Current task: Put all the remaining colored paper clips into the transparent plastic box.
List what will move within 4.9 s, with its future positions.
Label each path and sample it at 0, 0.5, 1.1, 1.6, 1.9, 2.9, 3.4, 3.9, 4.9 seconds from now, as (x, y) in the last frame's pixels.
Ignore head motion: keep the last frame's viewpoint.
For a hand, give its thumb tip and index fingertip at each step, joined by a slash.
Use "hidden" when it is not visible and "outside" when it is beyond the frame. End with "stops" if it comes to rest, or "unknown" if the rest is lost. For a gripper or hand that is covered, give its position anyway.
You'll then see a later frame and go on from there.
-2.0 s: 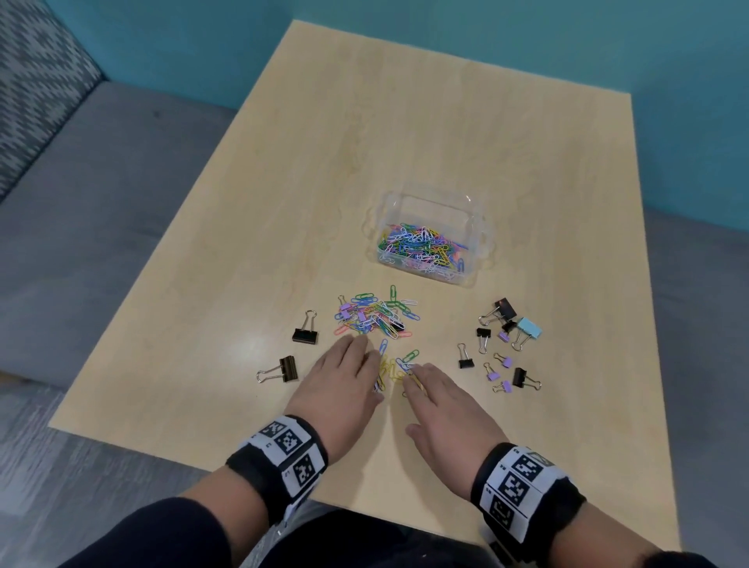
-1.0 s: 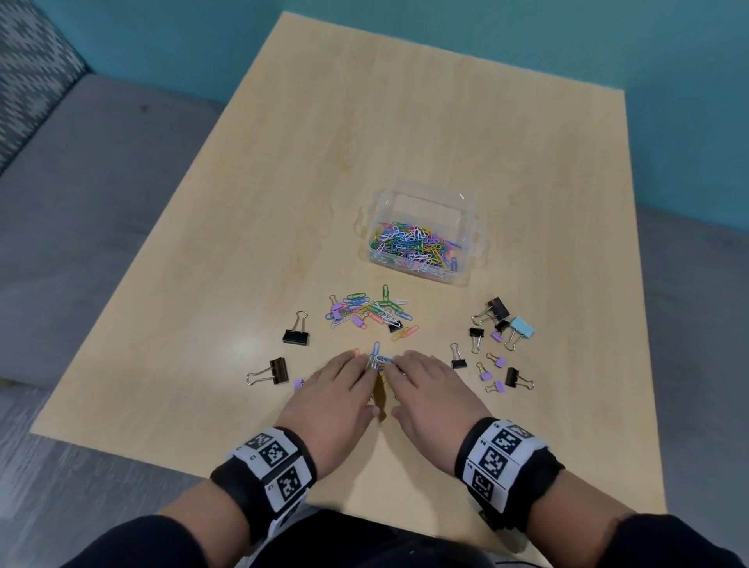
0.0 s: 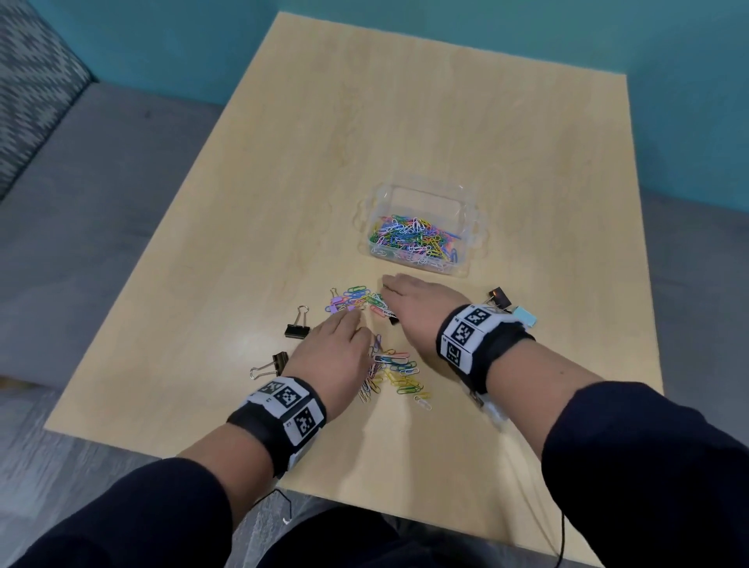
pile of colored paper clips: (390, 370) (382, 368) (375, 367) (345, 365) (353, 368) (357, 368) stops
large black binder clip: (297, 328) (297, 328) (297, 328) (297, 328) (297, 328) (270, 317) hidden hidden (286, 326)
left hand: (368, 356)/(357, 338) (345, 375)/(346, 354) (308, 367)/(329, 352) (323, 358)/(327, 353) (325, 355)/(329, 357) (334, 341)/(339, 338) (324, 300)/(334, 297) (325, 305)/(341, 305) (342, 338)/(355, 312)
right hand: (411, 314)/(382, 284) (444, 365)/(424, 317) (431, 390)/(409, 356) (369, 378)/(349, 337) (378, 377)/(359, 339) (389, 373)/(369, 340) (392, 375)/(372, 343) (387, 363)/(366, 332) (373, 386)/(374, 342)

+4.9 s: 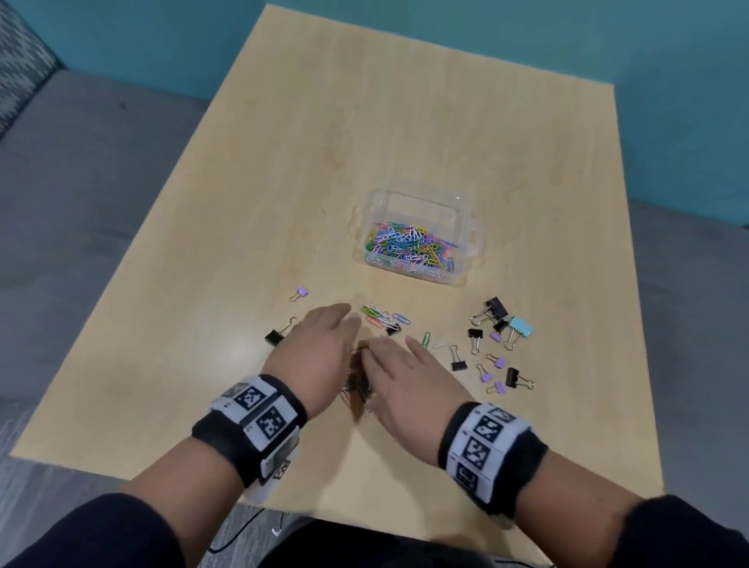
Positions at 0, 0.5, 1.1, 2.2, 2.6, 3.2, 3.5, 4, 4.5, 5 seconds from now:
pile of colored paper clips: (357, 381) (382, 379) (387, 382) (385, 378) (383, 379) (376, 359) (379, 362) (390, 364) (388, 373) (384, 377)
small black binder clip: (392, 329) (395, 336) (471, 309) stops
left hand: (339, 351)/(352, 324) (338, 370)/(355, 340) (355, 357)/(380, 324) (365, 402)/(360, 366) (368, 418)/(353, 358) (352, 376)/(365, 374) (348, 391)/(361, 382) (379, 335)/(369, 331) (402, 226)/(396, 213) (360, 431)/(363, 381)
right hand: (372, 402)/(372, 355) (427, 368)/(407, 321) (432, 377)/(409, 325) (432, 403)/(411, 365) (395, 412)/(408, 349) (412, 382)/(393, 362) (418, 374)/(394, 358) (418, 330)/(422, 329) (454, 228)/(451, 220) (422, 403)/(400, 353)

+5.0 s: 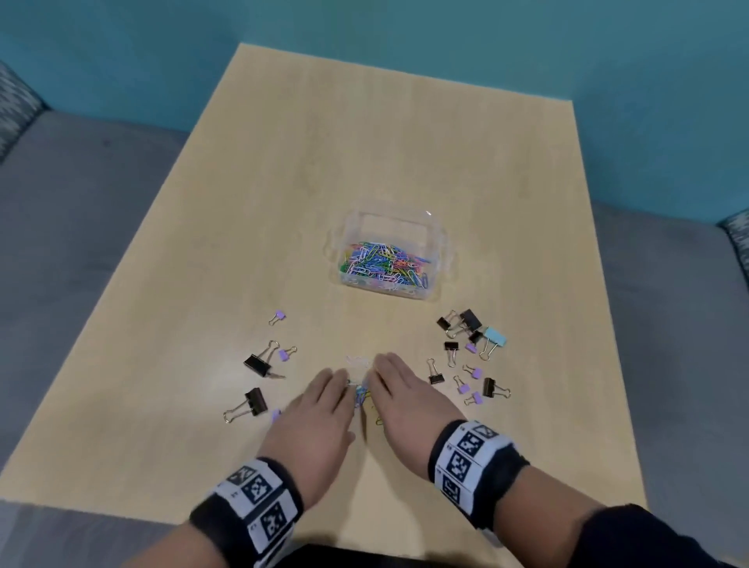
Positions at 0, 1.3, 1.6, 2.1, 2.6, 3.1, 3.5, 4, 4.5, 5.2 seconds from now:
pile of colored paper clips: (363, 395) (363, 382) (367, 386) (372, 391) (372, 391) (368, 404) (365, 403) (365, 398) (384, 402) (379, 405)
left hand: (341, 450)/(344, 399) (324, 403)/(342, 397) (329, 393)/(338, 392) (350, 283)/(356, 279) (344, 348)/(356, 325) (326, 457)/(331, 426) (351, 412)/(350, 380) (332, 401)/(348, 393) (340, 398)/(342, 395) (373, 243)/(367, 246)
right hand: (402, 419)/(378, 370) (394, 386)/(375, 374) (394, 383)/(386, 382) (415, 282)/(412, 281) (405, 358)/(389, 335) (409, 436)/(399, 385) (376, 414)/(372, 380) (398, 405)/(375, 392) (392, 385)/(397, 390) (410, 248)/(415, 247)

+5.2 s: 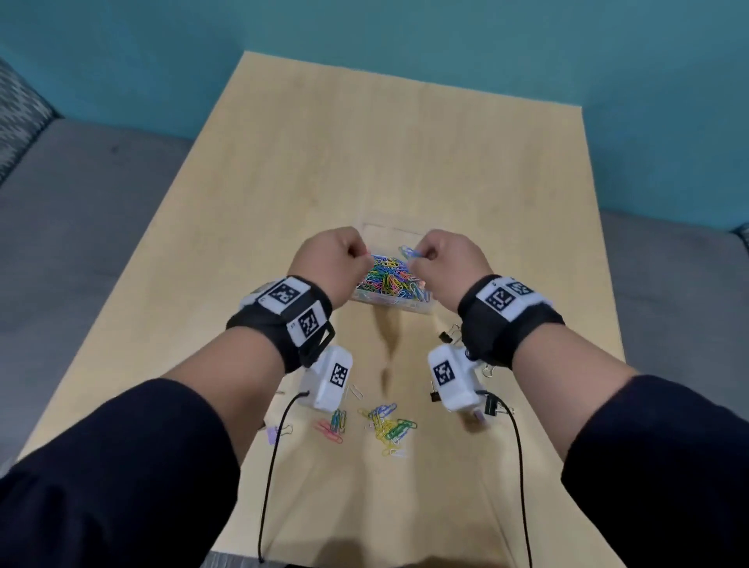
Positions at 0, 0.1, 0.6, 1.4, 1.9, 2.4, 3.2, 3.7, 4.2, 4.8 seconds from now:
pile of colored paper clips: (377, 425) (377, 425) (373, 428) (371, 421) (372, 413) (374, 403) (375, 415) (370, 422) (369, 409) (366, 397)
left hand: (372, 259)/(366, 261) (367, 258)/(361, 250) (327, 443)/(345, 405) (330, 420)/(350, 414) (349, 405)/(346, 407) (348, 369)/(337, 375) (334, 391)/(347, 358) (339, 429)/(340, 382) (351, 398)/(346, 397) (338, 388)/(346, 383)
right hand: (410, 263)/(414, 262) (411, 261)/(415, 249) (417, 453)/(386, 408) (400, 425)/(390, 420) (394, 408)/(389, 409) (403, 373)/(405, 377) (407, 443)/(398, 401) (397, 465)/(388, 414) (380, 412)/(380, 405) (385, 400)/(377, 391)

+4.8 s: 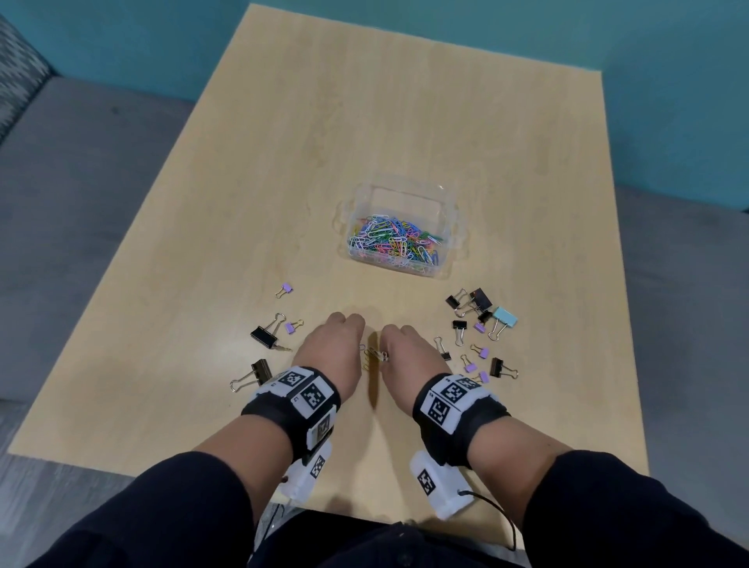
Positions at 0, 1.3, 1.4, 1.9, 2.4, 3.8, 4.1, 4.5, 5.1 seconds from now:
left hand: (346, 346)/(353, 342) (338, 325)/(354, 323) (338, 326)/(352, 324) (358, 222)/(363, 209) (333, 362)/(357, 328) (337, 359)/(354, 358) (334, 361)/(351, 359) (344, 280)/(358, 273) (344, 365)/(350, 342)
right hand: (392, 358)/(384, 350) (420, 337)/(410, 330) (414, 340)/(403, 332) (436, 227)/(437, 214) (405, 367)/(378, 321) (389, 357)/(378, 355) (393, 357)/(387, 357) (430, 277)/(426, 276) (419, 368)/(398, 357)

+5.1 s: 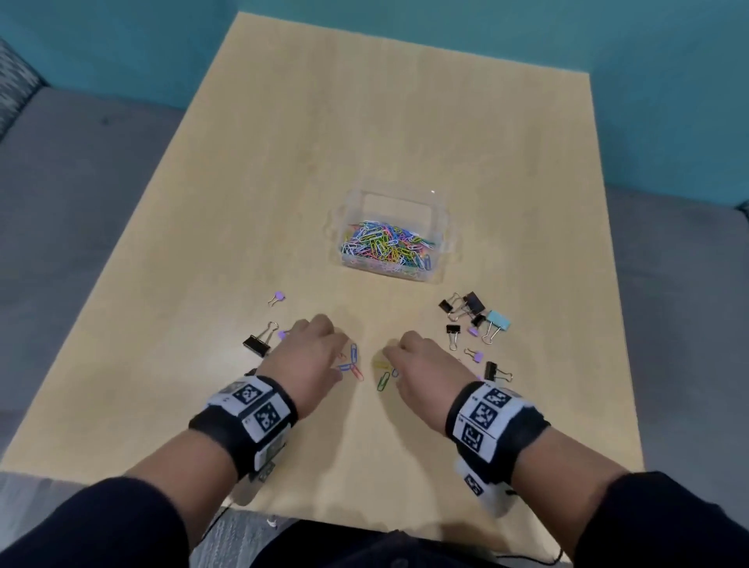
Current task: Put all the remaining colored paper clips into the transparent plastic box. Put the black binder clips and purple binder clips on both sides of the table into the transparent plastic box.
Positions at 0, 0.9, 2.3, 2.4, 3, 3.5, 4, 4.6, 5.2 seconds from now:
pile of colored paper clips: (367, 368) (359, 370) (373, 375) (374, 375) (390, 258) (369, 385) (364, 373) (395, 378) (390, 242)
left hand: (338, 372)/(344, 349) (325, 368)/(333, 367) (335, 374)/(354, 367) (337, 375)/(358, 364) (355, 272)/(361, 273) (337, 371)/(319, 371) (327, 396)/(346, 385) (357, 389)/(373, 381) (362, 249)/(368, 239)
right hand: (412, 373)/(392, 363) (381, 366)/(382, 364) (413, 377)/(401, 374) (411, 375)/(401, 372) (431, 275)/(424, 269) (384, 357)/(380, 355) (386, 367)/(374, 365) (416, 379)/(403, 377) (420, 254)/(407, 249)

